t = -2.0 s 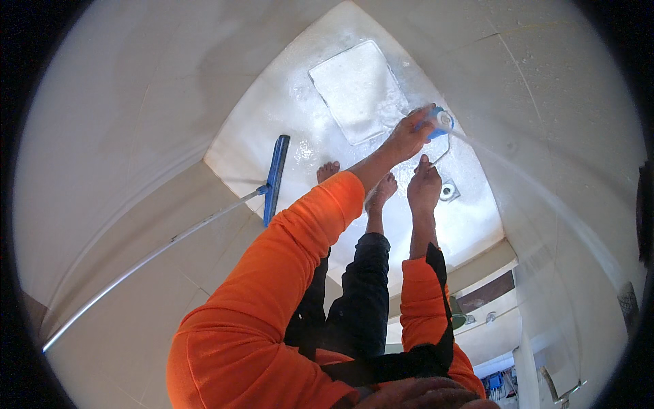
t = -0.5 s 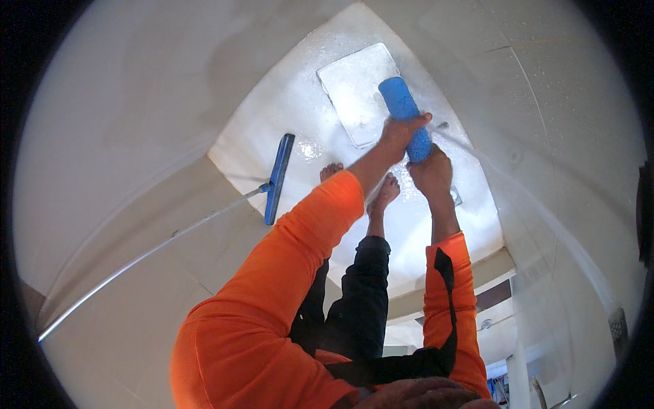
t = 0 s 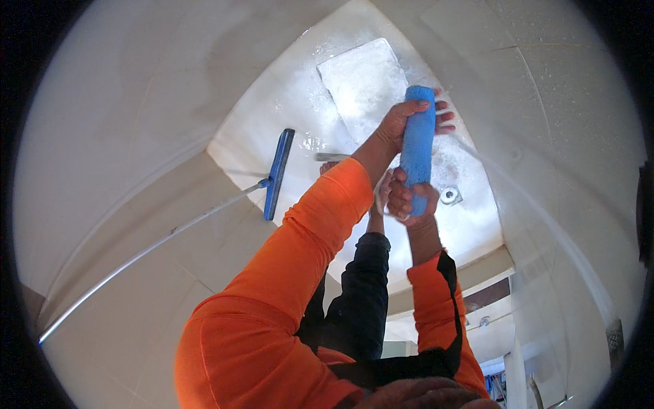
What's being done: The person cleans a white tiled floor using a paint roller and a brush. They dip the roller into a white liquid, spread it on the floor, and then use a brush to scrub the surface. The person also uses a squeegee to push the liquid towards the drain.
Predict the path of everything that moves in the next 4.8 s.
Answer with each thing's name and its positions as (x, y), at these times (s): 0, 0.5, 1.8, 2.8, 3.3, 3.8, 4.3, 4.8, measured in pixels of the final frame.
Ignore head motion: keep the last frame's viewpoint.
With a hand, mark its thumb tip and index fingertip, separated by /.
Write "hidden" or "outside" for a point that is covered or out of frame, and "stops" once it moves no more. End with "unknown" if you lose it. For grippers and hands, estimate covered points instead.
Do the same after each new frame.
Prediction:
blue paint roller: (417, 151) (401, 156) (395, 145) (380, 159) (349, 191) (341, 197) (395, 219) (444, 333)
left hand: (432, 107)/(439, 103) (423, 113)/(398, 95) (381, 170)/(377, 162) (364, 183)/(358, 179) (324, 190)/(327, 176) (297, 188)/(315, 168) (360, 220)/(361, 194) (430, 303)/(415, 293)
right hand: (417, 186)/(401, 175) (383, 179)/(384, 181) (412, 151)/(415, 125) (399, 179)/(420, 144) (363, 201)/(361, 176) (380, 195)/(378, 177) (441, 220)/(438, 200) (390, 301)/(416, 290)

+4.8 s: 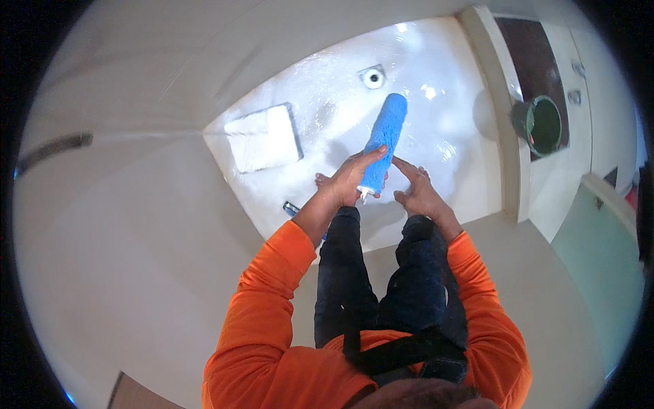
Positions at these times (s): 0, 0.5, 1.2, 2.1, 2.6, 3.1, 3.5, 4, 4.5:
blue paint roller: (383, 145) (528, 178) (519, 198) (508, 207) stops
left hand: (383, 148)/(387, 160) (513, 178)/(507, 189) (467, 183)/(460, 167) (410, 185)/(403, 178) (396, 191)/(386, 188) (318, 203)/(315, 200) (302, 222)/(300, 221) (319, 245)/(314, 247) (343, 235)/(335, 237)
right hand: (396, 192)/(398, 155) (454, 209)/(467, 182) (475, 211)/(466, 216) (477, 212)/(475, 220) (460, 213)/(460, 215) (423, 144)/(426, 140) (427, 125)/(430, 125) (537, 143)/(544, 141) (538, 140)/(538, 142)

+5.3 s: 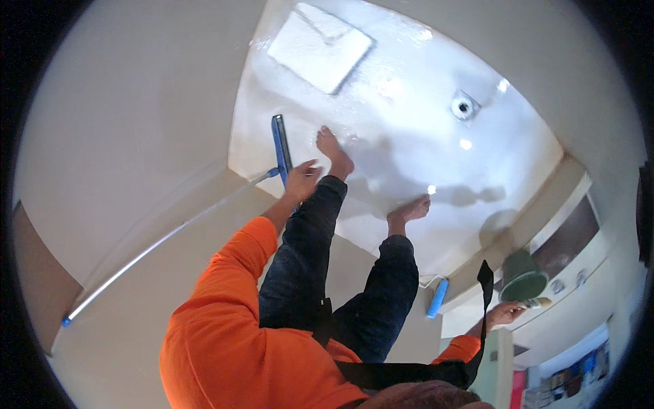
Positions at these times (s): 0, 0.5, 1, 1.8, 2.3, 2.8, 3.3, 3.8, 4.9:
paintbrush: (531, 304) (345, 88) (347, 62) (325, 29) (305, 51) (300, 49) (281, 45) (286, 47) (327, 91)
left hand: (319, 171)/(313, 164) (343, 167)/(350, 167) (315, 137)/(330, 138) (320, 134)/(334, 133) (319, 132)/(333, 131) (318, 130)/(331, 128) (319, 131)/(333, 129) (318, 129)/(332, 128) (321, 133)/(337, 131)
right hand: (517, 296)/(521, 296) (362, 107)/(360, 94) (350, 75)/(349, 64) (327, 33)/(331, 28) (309, 51)/(314, 48) (303, 43)/(305, 42) (290, 44)/(286, 43) (291, 44)/(291, 42) (342, 96)/(332, 92)

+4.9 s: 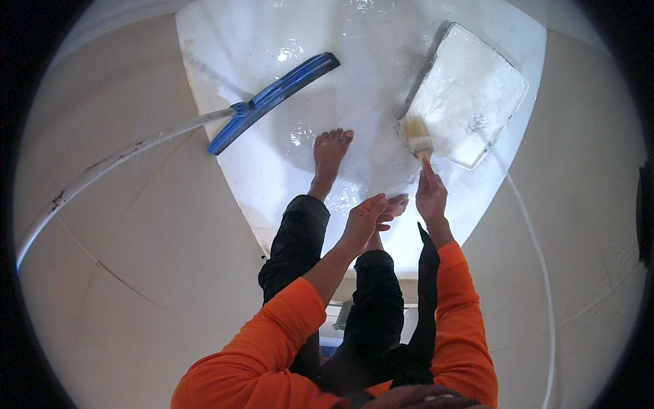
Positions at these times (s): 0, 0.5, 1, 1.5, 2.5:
paintbrush: (420, 141) (450, 44) (436, 151) (469, 174) (496, 138)
right hand: (423, 172)/(424, 156) (447, 72)/(453, 63) (451, 177)/(446, 160) (466, 194)/(469, 183) (493, 150)/(496, 148)

